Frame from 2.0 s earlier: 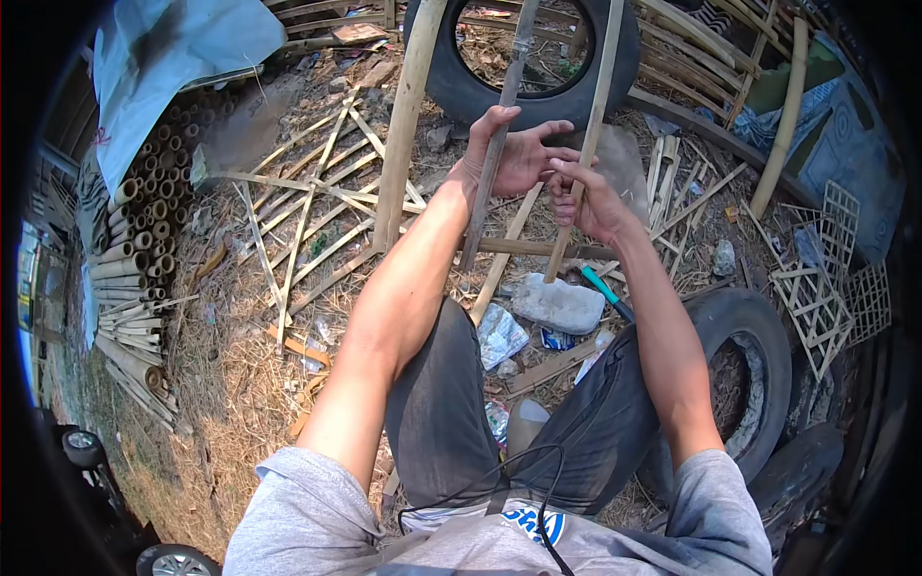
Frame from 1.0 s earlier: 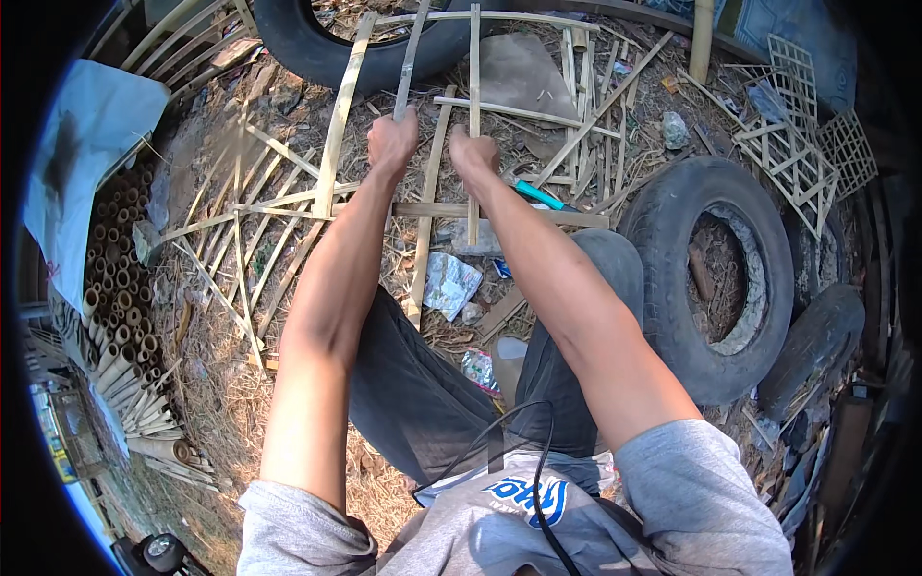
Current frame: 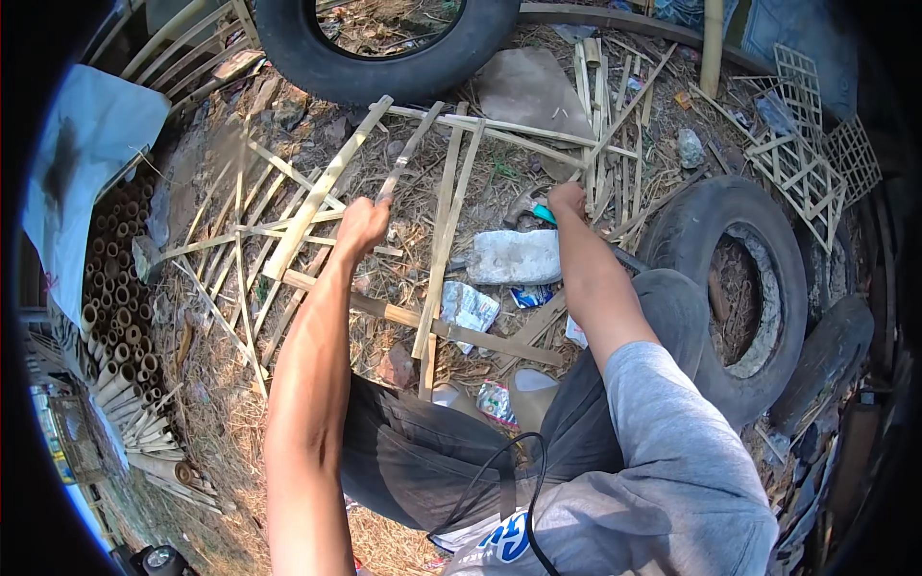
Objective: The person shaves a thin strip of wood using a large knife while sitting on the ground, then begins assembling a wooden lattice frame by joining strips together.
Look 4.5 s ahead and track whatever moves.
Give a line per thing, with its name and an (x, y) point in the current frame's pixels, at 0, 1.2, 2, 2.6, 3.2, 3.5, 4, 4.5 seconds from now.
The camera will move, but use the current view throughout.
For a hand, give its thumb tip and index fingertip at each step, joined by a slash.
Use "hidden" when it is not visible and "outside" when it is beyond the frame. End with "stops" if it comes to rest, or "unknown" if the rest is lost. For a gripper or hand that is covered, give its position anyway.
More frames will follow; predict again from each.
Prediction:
bamboo frame of three slats with crosspieces: (388, 192) (421, 207) stops
flat bamboo strip with a rough node: hidden hidden hidden (596, 255) (596, 255) (596, 255) (596, 255) (571, 307)
thin narrow bamboo stick: hidden hidden hidden (608, 272) (606, 274) (581, 293) (564, 301) (576, 284)
left hand: (386, 191)/(371, 221) (556, 220)/(553, 203) (598, 246)/(589, 240) (603, 287)/(587, 287) (560, 318)/(550, 304) (549, 334)/(542, 322) (550, 322)/(548, 322) (558, 302)/(548, 308)
right hand: (564, 187)/(574, 188) (606, 204)/(617, 206) (637, 186)/(638, 192) (620, 165)/(624, 164) (576, 313)/(587, 294) (560, 299)/(582, 297) (574, 297)/(564, 300) (534, 339)/(518, 343)

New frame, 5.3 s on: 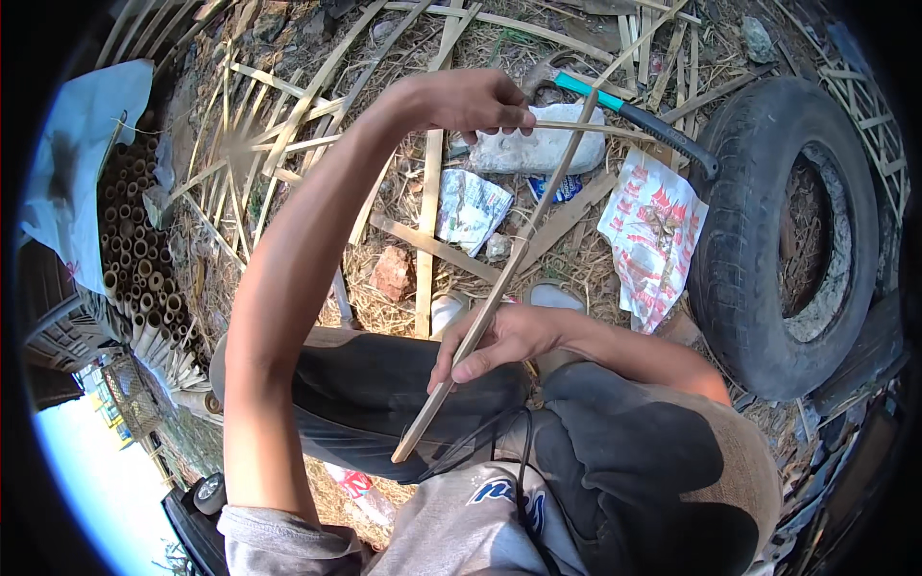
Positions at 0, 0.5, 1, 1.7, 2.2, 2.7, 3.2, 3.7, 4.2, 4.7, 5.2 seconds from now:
bamboo frame of three slats with crosspieces: (347, 104) (347, 104) (322, 127) (331, 105) (369, 105) (371, 100) stops
flat bamboo strip with a rough node: (532, 228) (442, 154) (426, 186) (511, 134) (521, 101) (508, 70) stops
thin narrow bamboo stick: (565, 125) (219, 139) (346, 226) stops
left hand: (542, 124)/(513, 134) (201, 176)/(211, 179) (401, 182)/(376, 177) (424, 111)/(419, 137) (459, 123)/(451, 145) (463, 112)/(449, 130) (514, 145)/(482, 120) (558, 167)/(534, 121) (555, 165)/(529, 122) (556, 164)/(525, 119) (551, 173)/(525, 126)
right hand: (461, 381)/(440, 379) (420, 232)/(422, 244) (437, 272)/(435, 270) (533, 186)/(535, 192) (552, 166)/(549, 179) (528, 116)/(539, 121) (537, 122)/(546, 124) (543, 113)/(548, 119) (582, 123)/(583, 121) (609, 152)/(619, 145) (519, 63)/(538, 58)

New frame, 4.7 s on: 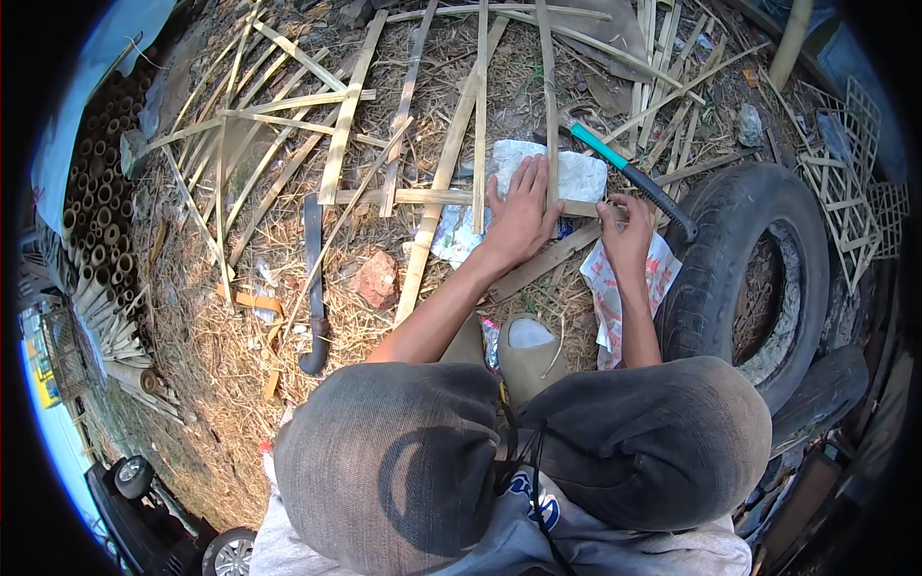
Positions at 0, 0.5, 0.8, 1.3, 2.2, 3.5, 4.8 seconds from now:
flat bamboo strip with a rough node: (552, 115) (551, 110) (563, 128) (573, 164) (565, 170) (446, 171) (317, 239)
machete with a black handle: (316, 285) (316, 285) (316, 285) (316, 285) (316, 285) (316, 285) (393, 239)
left hand: (559, 205)/(540, 159) (554, 212)/(541, 165) (534, 223)/(514, 188) (513, 267)/(512, 254) (516, 281)/(510, 258) (452, 259)/(460, 246) (324, 299)/(363, 323)
right hand: (606, 204)/(615, 199) (546, 105)/(561, 104) (569, 121)/(554, 123) (569, 153)/(553, 156) (640, 163)/(617, 157) (463, 241)/(454, 259) (413, 272)/(415, 276)

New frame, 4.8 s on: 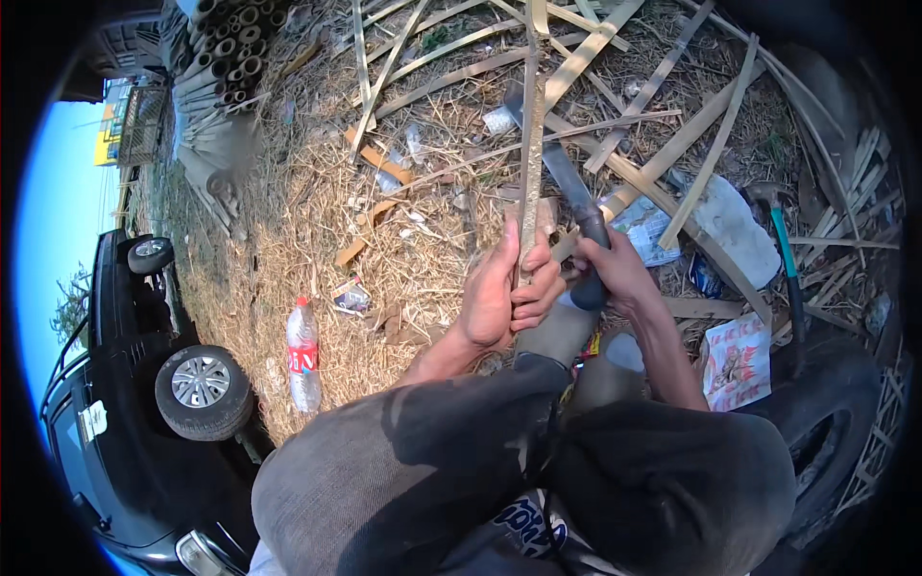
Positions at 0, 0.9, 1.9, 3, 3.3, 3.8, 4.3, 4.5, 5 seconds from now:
flat bamboo strip with a rough node: (532, 151) (805, 247) (877, 209) hidden hidden hidden hidden hidden hidden
machete with a black handle: (576, 194) (768, 305) hidden (802, 236) (822, 273) (843, 293) (797, 194) (800, 184) (803, 174)
left hand: (499, 217)/(527, 268) (741, 287)/(733, 319) (872, 181)/(826, 220) unknown
right hand: (578, 239)/(575, 242) (745, 366)/(729, 365) unknown

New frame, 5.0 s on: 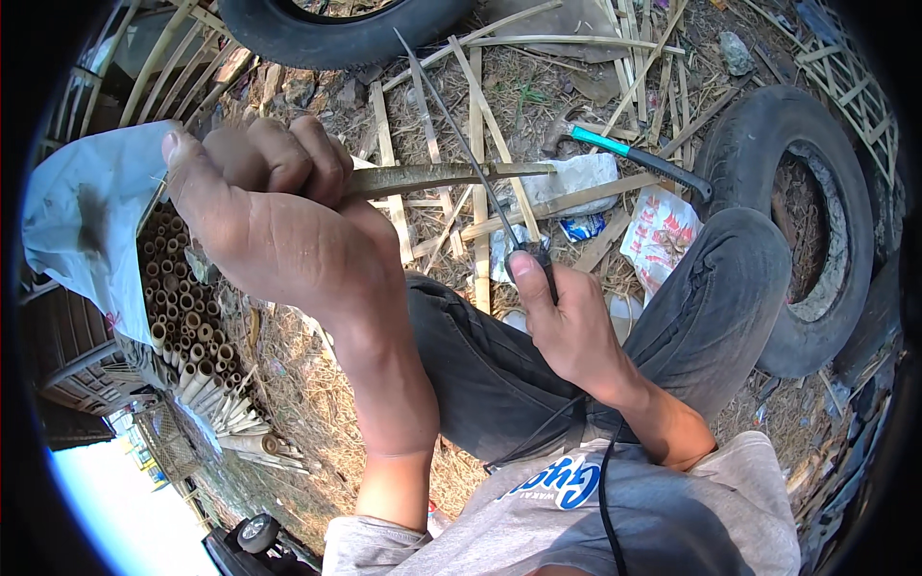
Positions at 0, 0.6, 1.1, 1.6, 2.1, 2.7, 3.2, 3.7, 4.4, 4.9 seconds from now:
flat bamboo strip with a rough node: (439, 174) (369, 166) (240, 194) (229, 192) (410, 176) (443, 176) (435, 167) (431, 168) (428, 177) (467, 159)
machete with a black handle: (477, 168) (491, 150) (510, 153) (516, 151) (474, 162) (446, 182) (473, 160) (446, 156) (468, 160) (563, 156)
left hand: (178, 140)/(246, 205) (183, 116)/(261, 189) (191, 111)/(283, 168) (185, 104)/(272, 168) (192, 152)/(253, 195) (188, 140)/(255, 206) (173, 160)/(247, 204) (193, 145)/(261, 195) (181, 140)/(268, 195) (243, 59)/(361, 132)
right hand: (516, 262)/(528, 297) (539, 255)/(555, 297) (570, 227)/(574, 300) (577, 236)/(575, 312) (525, 255)/(541, 299) (513, 272)/(531, 307) (521, 254)/(538, 295) (517, 267)/(526, 298) (521, 266)/(538, 311) (605, 201)/(588, 264)

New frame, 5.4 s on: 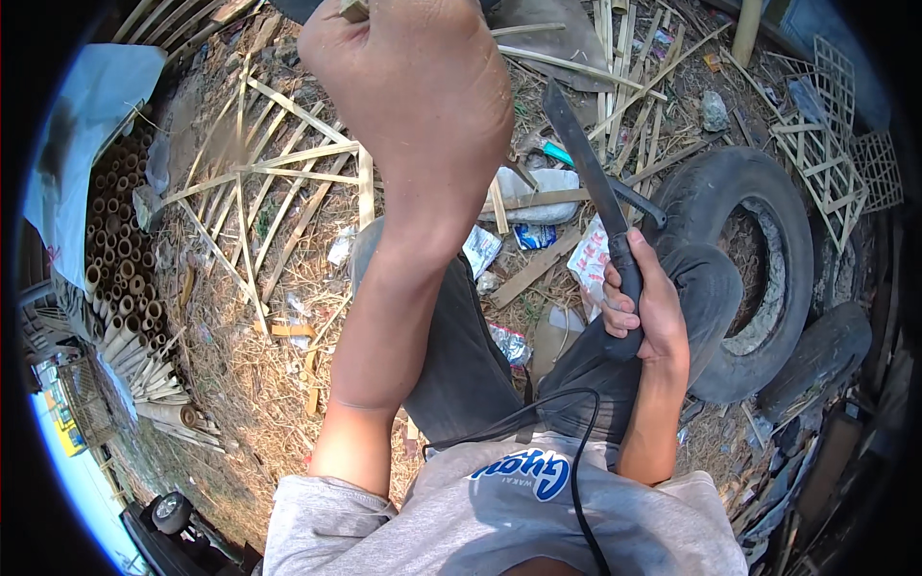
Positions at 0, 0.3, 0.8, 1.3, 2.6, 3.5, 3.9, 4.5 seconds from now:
flat bamboo strip with a rough node: (519, 170) (512, 154) (503, 132) (495, 114) hidden (888, 327) (868, 322) (841, 307)
machete with a black handle: (605, 202) (576, 238) (574, 224) (807, 246) (833, 260) (839, 297) (842, 334) (809, 333)
left hand: outside outside outside outside/(349, 29) unknown
right hand: (641, 228)/(622, 281) (594, 261)/(593, 301) (589, 274)/(595, 300) (832, 279)/(808, 321) (864, 227)/(859, 245) (897, 281)/(875, 296) unknown

